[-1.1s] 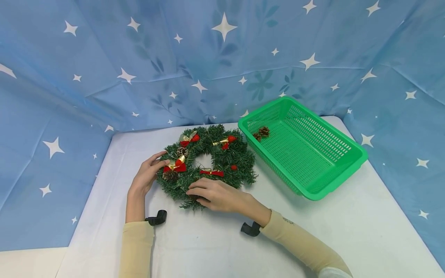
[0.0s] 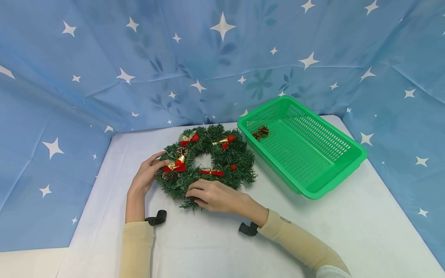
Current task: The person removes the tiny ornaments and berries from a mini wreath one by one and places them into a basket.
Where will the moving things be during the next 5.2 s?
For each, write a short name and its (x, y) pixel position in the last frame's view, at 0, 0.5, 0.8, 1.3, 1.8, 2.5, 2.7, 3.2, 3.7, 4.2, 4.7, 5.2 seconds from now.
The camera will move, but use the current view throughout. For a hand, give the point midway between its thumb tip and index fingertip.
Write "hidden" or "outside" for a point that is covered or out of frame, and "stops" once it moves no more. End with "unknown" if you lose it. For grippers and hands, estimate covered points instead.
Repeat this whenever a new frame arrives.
brown pine cone: (193, 198) (193, 197) (193, 196) (193, 188) (202, 177) (210, 165) (214, 162) (223, 155) (233, 150) (241, 143) (249, 136) (257, 131)
right hand: (193, 200) (194, 198) (193, 198) (193, 189) (201, 177) (210, 165) (213, 162) (224, 157) (234, 152) (241, 145) (250, 137) (258, 131)

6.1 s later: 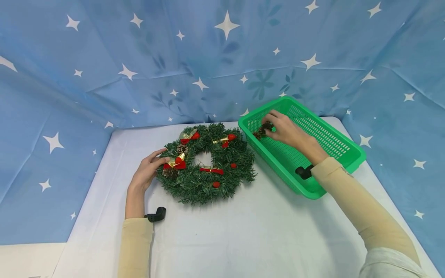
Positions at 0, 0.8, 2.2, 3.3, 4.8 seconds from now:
right hand: (268, 127) (270, 132) (266, 135) (252, 128) (235, 130)

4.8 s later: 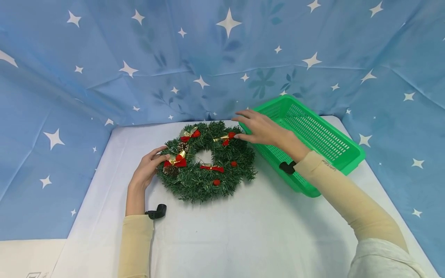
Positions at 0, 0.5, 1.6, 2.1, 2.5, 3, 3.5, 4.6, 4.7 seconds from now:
right hand: (236, 128) (230, 134) (205, 151) (194, 156) (187, 161) (179, 166) (174, 167) (167, 173) (167, 174)

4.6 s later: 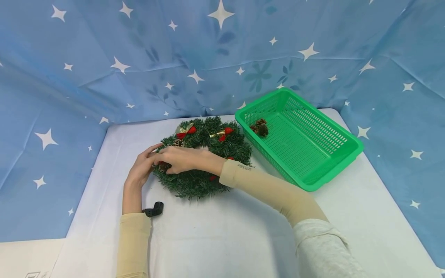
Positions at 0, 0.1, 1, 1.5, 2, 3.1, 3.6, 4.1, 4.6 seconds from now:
brown pine cone: (165, 168) (164, 167) (164, 167) (165, 165) (170, 158) (188, 146) (195, 142) (202, 140) (208, 138)
right hand: (163, 171) (163, 172) (164, 170) (164, 167) (167, 162) (186, 149) (192, 146) (199, 143) (206, 140)

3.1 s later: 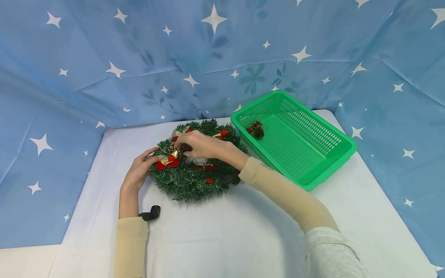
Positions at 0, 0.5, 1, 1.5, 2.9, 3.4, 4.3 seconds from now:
brown pine cone: (184, 148) (191, 145) (197, 142) (204, 140) (225, 131) (233, 128) (246, 123)
right hand: (182, 152) (188, 148) (195, 146) (202, 142) (223, 133) (230, 131) (244, 125)

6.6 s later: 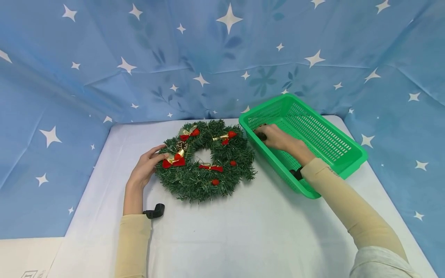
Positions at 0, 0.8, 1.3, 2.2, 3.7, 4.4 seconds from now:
right hand: (263, 136) (261, 132) (255, 129) (239, 129) (233, 136) (239, 132)

